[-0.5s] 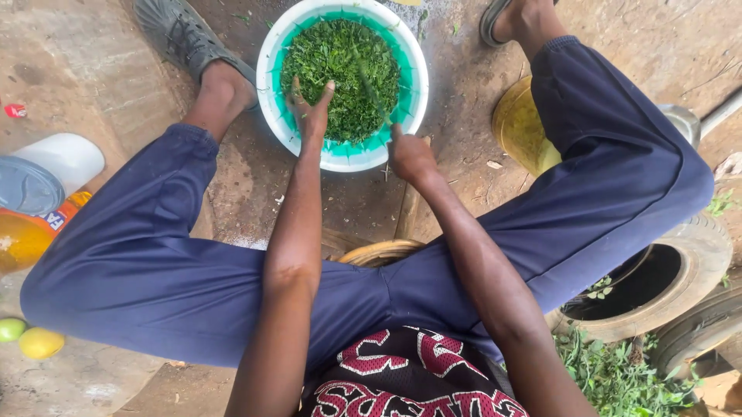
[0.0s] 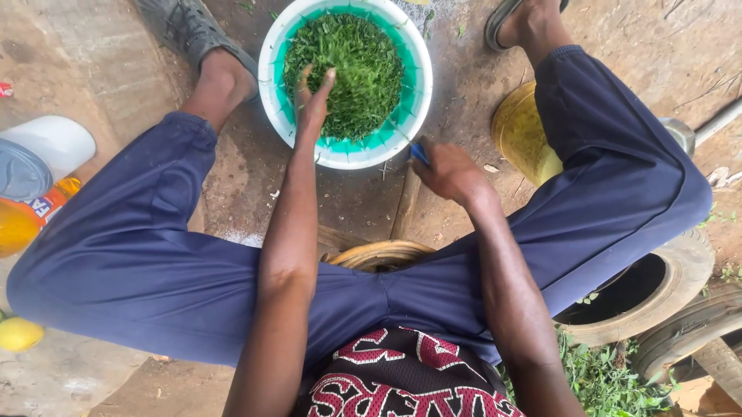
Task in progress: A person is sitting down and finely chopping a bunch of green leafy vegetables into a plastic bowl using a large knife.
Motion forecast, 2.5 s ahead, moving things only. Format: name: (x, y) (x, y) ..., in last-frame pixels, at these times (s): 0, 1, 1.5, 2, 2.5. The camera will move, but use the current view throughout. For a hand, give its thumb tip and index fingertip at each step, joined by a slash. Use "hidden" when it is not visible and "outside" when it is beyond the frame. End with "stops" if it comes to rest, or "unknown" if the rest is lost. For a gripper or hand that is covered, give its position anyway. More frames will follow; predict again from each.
large knife with blue handle: (401, 134) (395, 126) (331, 119) (367, 109) (363, 84)
chopped green leafy vegetables: (343, 75) (346, 81) (354, 86) stops
left hand: (331, 71)/(310, 62) (313, 90)/(308, 80) (297, 95)/(337, 89) (289, 97)/(329, 89) (298, 128)/(271, 131)
right hand: (411, 162)/(419, 157) (412, 164)/(416, 151) (376, 174)/(376, 156) (384, 155)/(391, 143) (393, 139)/(400, 121)

